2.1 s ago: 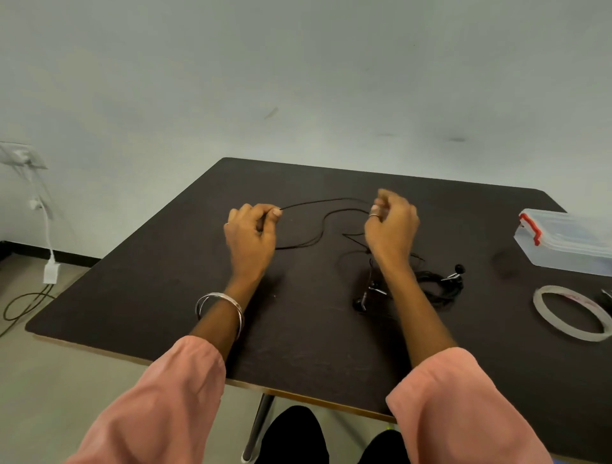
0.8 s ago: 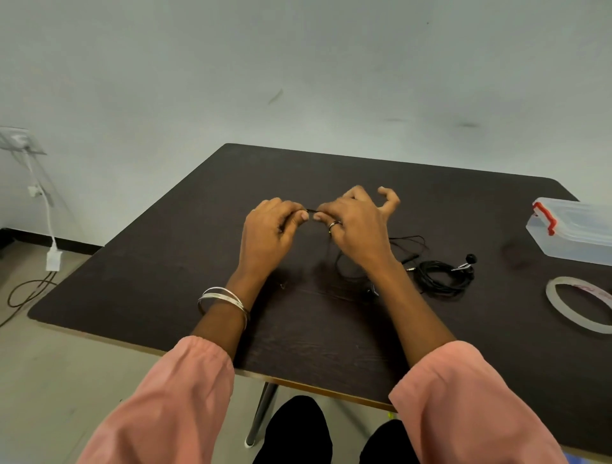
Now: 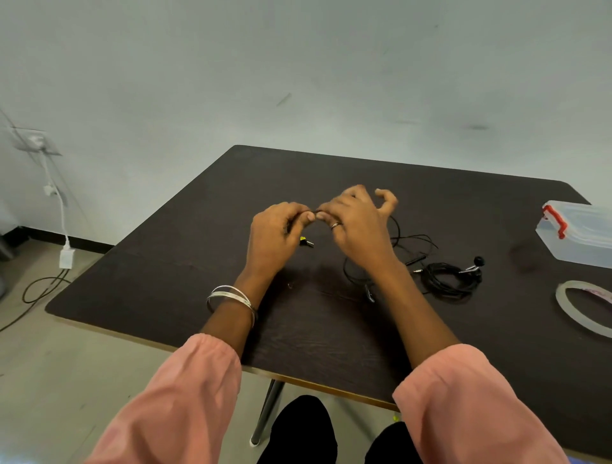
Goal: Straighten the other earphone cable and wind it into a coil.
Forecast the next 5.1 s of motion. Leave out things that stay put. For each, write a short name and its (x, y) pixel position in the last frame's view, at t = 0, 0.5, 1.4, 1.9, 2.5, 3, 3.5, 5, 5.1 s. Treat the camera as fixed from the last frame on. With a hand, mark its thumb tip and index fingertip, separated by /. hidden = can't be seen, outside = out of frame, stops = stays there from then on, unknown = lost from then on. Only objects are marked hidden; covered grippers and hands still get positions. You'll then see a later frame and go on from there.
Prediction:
black earphones with yellow tag: (316, 213) (357, 237) (343, 232) (304, 236) (350, 241) (340, 234) stops
left hand: (309, 211)/(308, 214) (291, 202)/(307, 212) (319, 226)/(337, 210) (295, 206)/(297, 185) (332, 242)/(341, 215) (330, 248)/(349, 219) (328, 246)/(348, 219) (337, 255)/(351, 227) (336, 255)/(352, 228)
right hand: (323, 211)/(321, 210) (380, 199)/(381, 180) (343, 206)/(337, 202) (307, 248)/(311, 249) (361, 181)/(350, 203) (354, 187)/(349, 207) (358, 186)/(355, 203) (352, 200)/(346, 195) (352, 201)/(348, 195)

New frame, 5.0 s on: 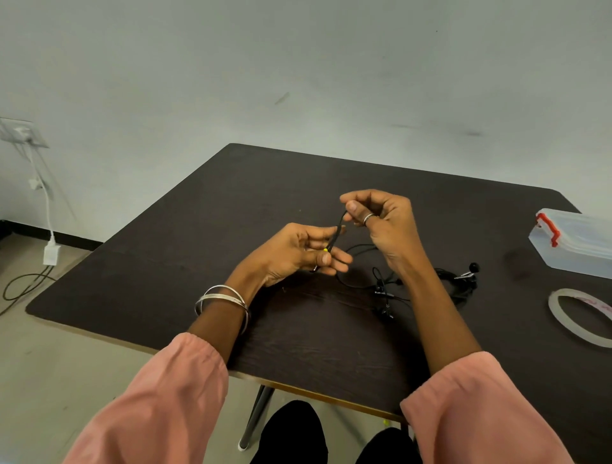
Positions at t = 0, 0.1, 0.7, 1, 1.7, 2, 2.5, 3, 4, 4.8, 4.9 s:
black earphones with yellow tag: (338, 241) (337, 239) (285, 219) (281, 220) (337, 232) (332, 233) (326, 229) (283, 208) (281, 223) (337, 235) (334, 232)
left hand: (333, 259)/(348, 231) (332, 260)/(349, 232) (279, 200)/(285, 186) (277, 197)/(280, 188) (327, 240)/(344, 229) (324, 225)/(345, 232) (317, 217)/(335, 226) (266, 193)/(281, 180) (276, 203)/(281, 190) (333, 235)/(349, 236) (329, 228)/(348, 231)
right hand: (350, 204)/(343, 199) (349, 205)/(346, 198) (307, 254)/(297, 248) (298, 261)/(290, 263) (352, 206)/(345, 201) (350, 211)/(342, 214) (359, 207)/(353, 212) (315, 255)/(307, 254) (314, 257)/(304, 258) (351, 207)/(351, 200) (348, 208)/(348, 207)

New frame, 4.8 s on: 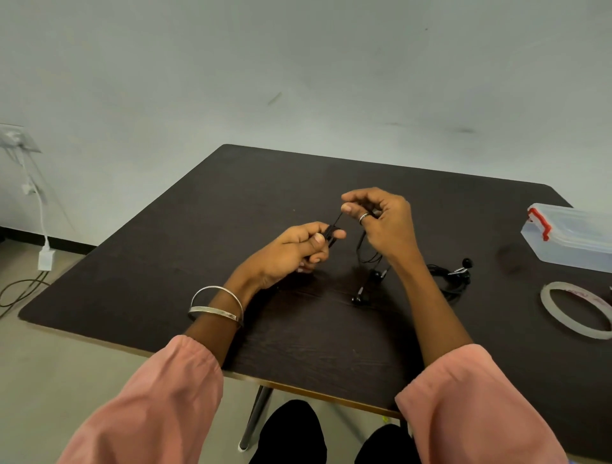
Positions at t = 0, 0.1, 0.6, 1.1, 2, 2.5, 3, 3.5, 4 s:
black earphones with yellow tag: (331, 233) (328, 230) (277, 196) (266, 215) (304, 213) (261, 198) (251, 199) (280, 203) (318, 224)
left hand: (327, 233)/(343, 235) (322, 227)/(341, 229) (262, 190)/(278, 176) (254, 195)/(267, 186) (302, 214)/(310, 198) (266, 196)/(267, 185) (257, 193)/(252, 186) (292, 204)/(286, 185) (316, 234)/(329, 217)
right hand: (345, 205)/(345, 198) (342, 207)/(341, 206) (309, 237)/(305, 237) (309, 251)/(307, 256) (358, 215)/(346, 207) (379, 201)/(377, 192) (399, 212)/(394, 193) (301, 227)/(305, 200) (341, 214)/(326, 207)

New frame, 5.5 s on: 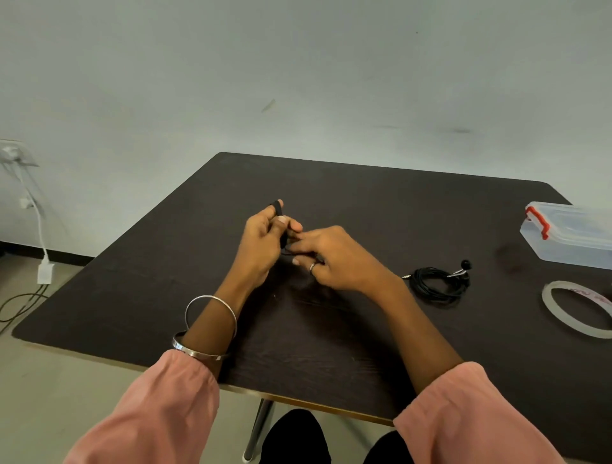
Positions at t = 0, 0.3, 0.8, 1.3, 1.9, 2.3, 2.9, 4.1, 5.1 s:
black earphones with yellow tag: (283, 232) (307, 226) (324, 234) (311, 236) (317, 238) (318, 245) (320, 247) (313, 253) (313, 250)
left hand: (282, 216)/(291, 205) (306, 233)/(319, 242) (314, 241)/(326, 256) (304, 228)/(302, 241) (303, 224)/(313, 237) (305, 231)/(311, 240) (307, 232)/(313, 241) (307, 220)/(311, 251) (308, 224)/(317, 241)
right hand: (296, 260)/(295, 262) (317, 236)/(304, 235) (324, 234)/(319, 233) (319, 225)/(311, 209) (323, 236)/(333, 185) (335, 240)/(319, 227) (334, 250)/(318, 245) (307, 247)/(310, 231) (327, 239)/(323, 240)

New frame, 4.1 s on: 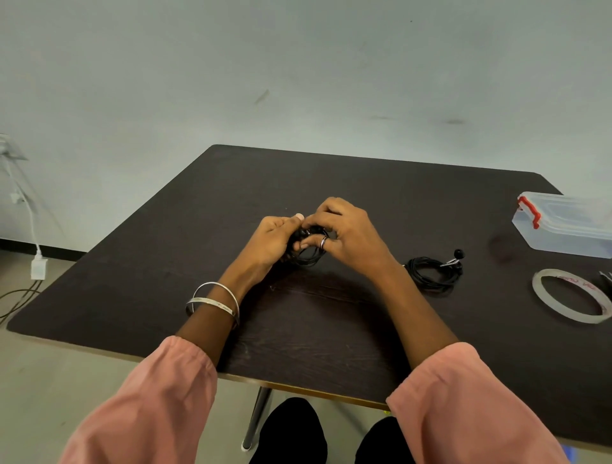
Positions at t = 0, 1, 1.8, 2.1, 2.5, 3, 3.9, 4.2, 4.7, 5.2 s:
black earphones with yellow tag: (308, 245) (308, 242) (310, 244) (313, 242) (321, 243) (363, 266) (358, 274) (358, 275) (354, 271) (347, 271)
left hand: (302, 211)/(306, 242) (303, 215)/(312, 232) (303, 216)/(310, 236) (301, 216)/(309, 235) (309, 228)/(318, 229) (353, 248)/(356, 251) (346, 254)/(349, 246) (350, 249)/(350, 247) (348, 262)/(336, 253) (327, 253)/(331, 249)
right hand: (302, 239)/(305, 223) (321, 231)/(318, 232) (351, 233)/(322, 228) (313, 234)/(311, 213) (332, 234)/(324, 228) (374, 260)/(375, 264) (386, 275)/(375, 264) (387, 274)/(375, 264) (366, 274)/(358, 257) (376, 275)/(356, 257)

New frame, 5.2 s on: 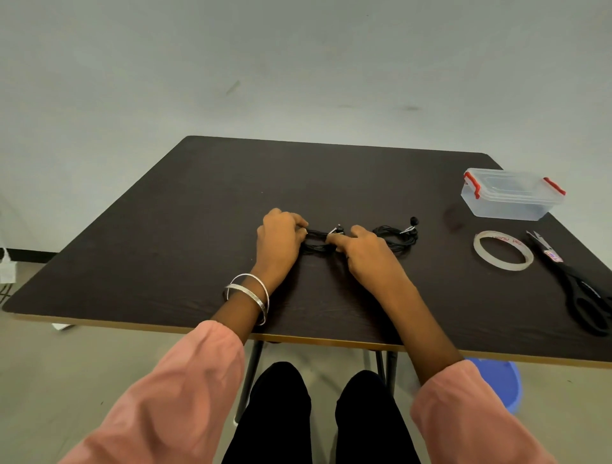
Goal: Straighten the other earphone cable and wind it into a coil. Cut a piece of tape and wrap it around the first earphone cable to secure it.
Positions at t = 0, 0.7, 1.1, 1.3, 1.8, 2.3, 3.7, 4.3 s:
roll of clear tape: (503, 251) (503, 251) (503, 251) (503, 251) (502, 251) (489, 250) stops
left hand: (301, 228)/(305, 225) (312, 219)/(311, 219) (303, 210)/(304, 216) (296, 200)/(302, 202) (453, 251)/(457, 238) (463, 245)/(459, 229) (458, 251)/(458, 246) (454, 254)/(450, 259)
right hand: (344, 243)/(327, 230) (338, 242)/(328, 218) (344, 239)/(334, 222) (392, 225)/(386, 216) (486, 261)/(495, 256) (497, 266)/(485, 254) (478, 265)/(472, 263) (490, 266)/(484, 264)

